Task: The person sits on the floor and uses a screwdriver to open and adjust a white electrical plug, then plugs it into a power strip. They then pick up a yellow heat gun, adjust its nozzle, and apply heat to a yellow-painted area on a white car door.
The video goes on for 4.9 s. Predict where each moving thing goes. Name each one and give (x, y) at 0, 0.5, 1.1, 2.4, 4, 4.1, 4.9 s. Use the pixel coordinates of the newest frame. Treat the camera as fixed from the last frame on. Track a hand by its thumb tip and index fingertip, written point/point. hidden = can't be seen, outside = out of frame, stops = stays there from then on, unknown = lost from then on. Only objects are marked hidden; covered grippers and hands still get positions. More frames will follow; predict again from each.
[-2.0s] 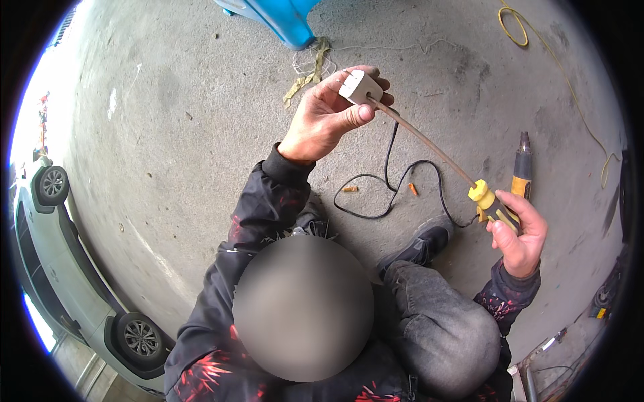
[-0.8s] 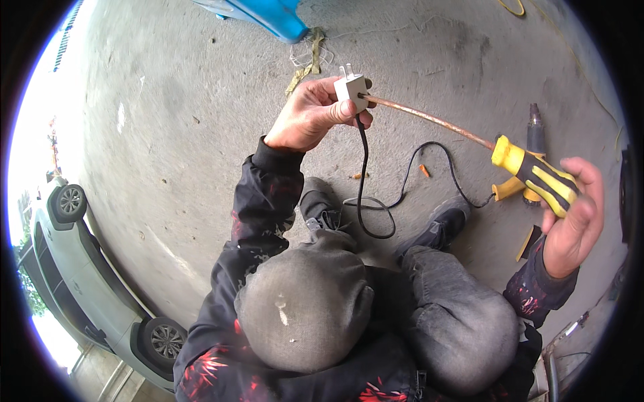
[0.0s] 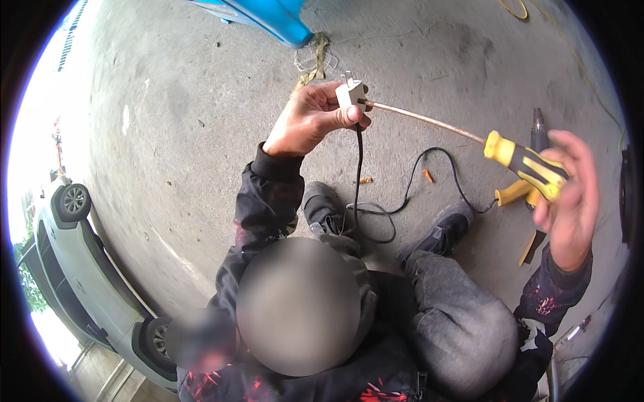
yellow and black screwdriver: (498, 149) (503, 148) (493, 150) (496, 138) (492, 136) (492, 142) (472, 142)
left hand: (359, 117)/(365, 101) (364, 120)/(368, 104) (353, 117)/(362, 102) (355, 119)/(363, 103) (353, 117)/(365, 102) (354, 117)/(366, 102) (345, 96)/(357, 92)
right hand: (555, 187)/(559, 145) (563, 174)/(566, 133) (557, 175)/(562, 138) (571, 190)/(573, 127) (568, 176)/(572, 132) (566, 176)/(571, 132) (523, 222)/(560, 159)

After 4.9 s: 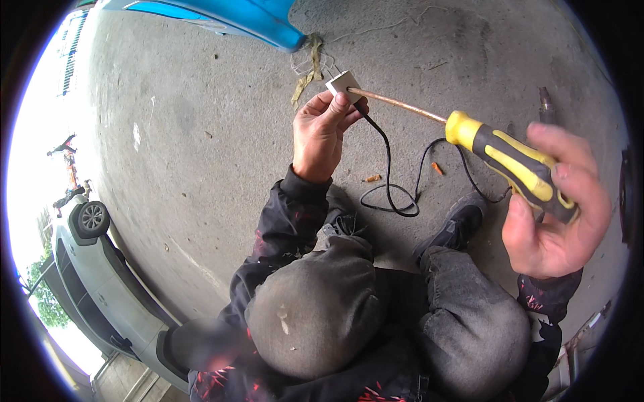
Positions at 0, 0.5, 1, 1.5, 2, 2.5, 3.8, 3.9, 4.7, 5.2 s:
white electrical plug: (344, 87) (349, 89) (350, 90) (349, 89) (352, 98) (351, 100) (356, 94) (356, 94) (345, 94) (342, 107)
yellow and black screwdriver: (462, 130) (471, 122) (475, 123) (504, 111) (487, 109) (486, 110) (486, 116) (485, 116) (486, 105) (479, 116)
left hand: (338, 96)/(351, 90) (345, 97)/(355, 92) (347, 97)/(355, 92) (352, 99)/(349, 92) (360, 114)/(349, 98) (348, 106)/(353, 97) (349, 100)/(356, 99) (349, 100)/(356, 99) (357, 107)/(337, 87) (353, 117)/(339, 102)
right hand: (527, 215)/(564, 140) (557, 171)/(573, 107) (557, 170)/(577, 126) (566, 136)/(572, 107) (515, 100)/(513, 104) (514, 102)/(514, 105) (542, 122)/(539, 114) (541, 121)/(538, 113) (525, 111)/(523, 108) (502, 122)/(501, 122)

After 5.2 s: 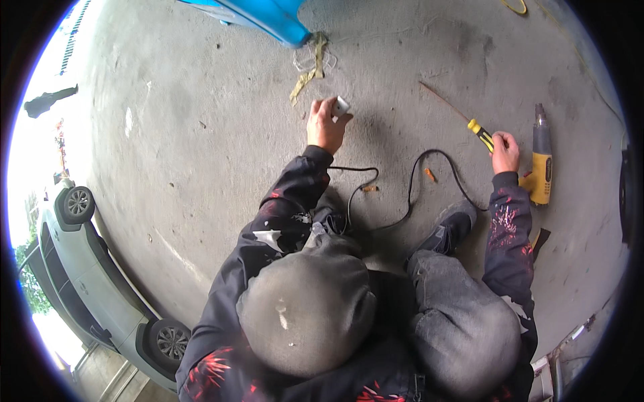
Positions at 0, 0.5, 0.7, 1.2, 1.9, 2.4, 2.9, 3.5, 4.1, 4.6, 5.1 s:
white electrical plug: (340, 107) (404, 118) (410, 122) (411, 120) (391, 117) (392, 117) (394, 115) (381, 100) (377, 115) (379, 117) (380, 120)
white plug cover: hidden hidden hidden hidden (419, 124) (426, 129) (441, 130) (438, 151) (440, 156) (448, 158) (451, 163)
yellow and black screwdriver: (474, 127) (462, 136) stops
left hand: (350, 117)/(337, 101) (410, 135)/(402, 108) (411, 139)/(409, 114) (404, 127)/(411, 119) (371, 109)/(402, 119) (366, 102)/(405, 120) (371, 104)/(409, 112) (356, 102)/(395, 91) (344, 107)/(390, 83) (344, 107)/(390, 94) (358, 129)/(388, 94)
right hand: (496, 134)/(495, 134) (416, 129)/(410, 110) (414, 128)/(410, 112) (412, 127)/(408, 118) (427, 124)/(412, 112) (434, 134)/(418, 113) (456, 127)/(430, 114) (407, 145)/(416, 148) (412, 153)/(402, 170) (415, 155)/(406, 169) (416, 161)/(410, 171)

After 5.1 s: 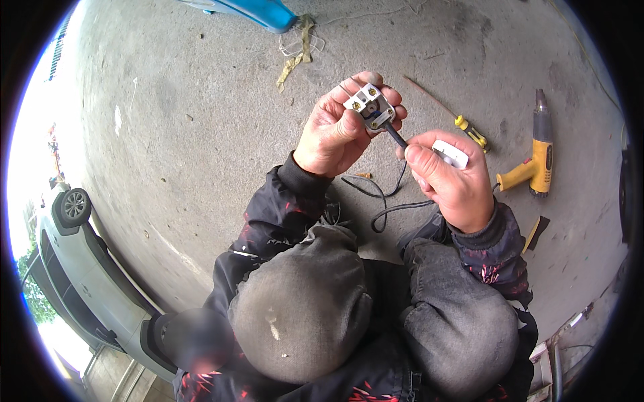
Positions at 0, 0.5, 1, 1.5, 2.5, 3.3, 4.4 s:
white electrical plug: (370, 108) (367, 112) (370, 114) (380, 100) (357, 147) (386, 143) (378, 140)
white plug cover: (450, 154) (451, 147) (450, 143) (455, 139) (423, 143) (406, 143) (383, 140)
left hand: (345, 118)/(379, 78) (350, 141)/(373, 77) (358, 143)/(373, 79) (373, 115)/(375, 67) (350, 154)/(359, 127) (388, 161)/(389, 128) (382, 157)/(383, 122)
right hand: (411, 152)/(404, 163) (417, 143)/(408, 154) (416, 139)/(407, 149) (421, 132)/(412, 141) (423, 127)/(409, 141) (417, 130)/(391, 131) (390, 155)/(392, 138)

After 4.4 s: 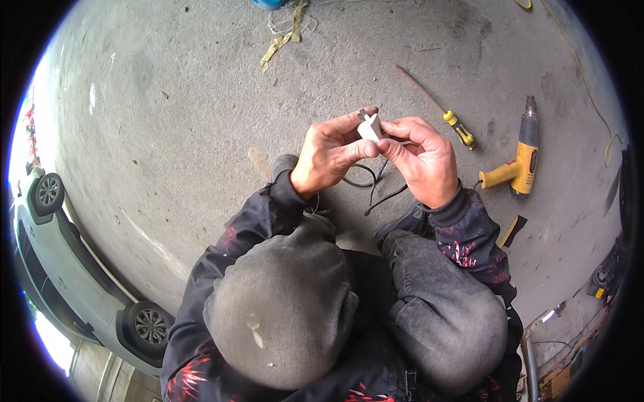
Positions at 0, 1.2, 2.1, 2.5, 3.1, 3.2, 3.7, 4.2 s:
white electrical plug: (369, 129) (376, 129) (293, 87) (301, 88) (314, 92) (310, 91) (302, 85) (302, 82)
yellow and black screwdriver: (450, 118) (450, 118) (453, 123) (429, 141) (439, 151) (435, 153) (440, 132) (443, 125)
left hand: (373, 147)/(374, 110) (362, 130)/(383, 109) (272, 85)/(300, 71) (282, 86)/(307, 76) (303, 93)/(321, 79) (299, 91)/(319, 76) (291, 85)/(312, 72) (291, 82)/(309, 71)
right hand: (381, 145)/(384, 128) (385, 135)/(373, 143) (462, 145)/(468, 133) (453, 167)/(456, 142) (476, 190)/(494, 157) (491, 189)/(505, 155) (500, 154)/(493, 125) (513, 160)/(500, 134)

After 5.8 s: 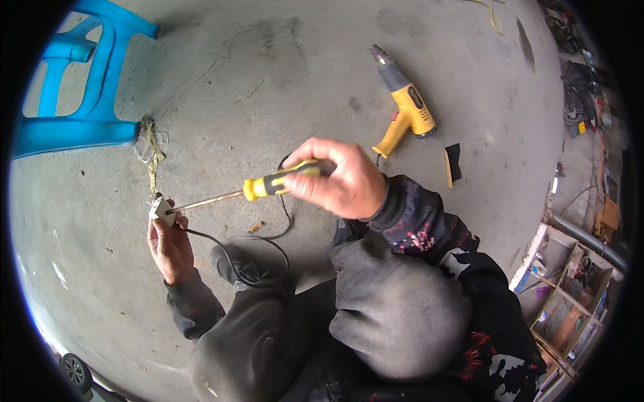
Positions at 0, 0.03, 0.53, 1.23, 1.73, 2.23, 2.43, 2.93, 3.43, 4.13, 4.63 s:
white electrical plug: (163, 210) (161, 211) (175, 213) (168, 193) (163, 198) (159, 196) (158, 196) (159, 194) (144, 204) (142, 254) hidden
yellow and black screwdriver: (255, 189) (258, 186) (295, 185) (283, 181) (267, 202) (267, 204) (253, 200) (267, 200) (271, 174) (164, 108) (164, 108)
yellow heat gun: (410, 103) (410, 103) (410, 103) (410, 103) (410, 103) (410, 103) (410, 103) (410, 103) (410, 103) (412, 107) (474, 83)
left hand: (155, 222)/(161, 197) (155, 224)/(159, 198) (169, 220)/(179, 196) (167, 199)/(173, 183) (166, 205)/(161, 191) (164, 204)/(159, 190) (160, 203)/(159, 192) (164, 204)/(158, 191) (148, 209)/(145, 198) (135, 256)/(141, 247) unknown
right hand: (293, 178)/(291, 167) (297, 171)/(294, 168) (317, 203)/(305, 175) (303, 204)/(300, 180) (289, 224)/(279, 196) (285, 226)/(278, 198) (280, 224)/(268, 196) (283, 226)/(278, 199) (293, 198)/(288, 172) (385, 129)/(402, 124) (443, 104)/(445, 94)

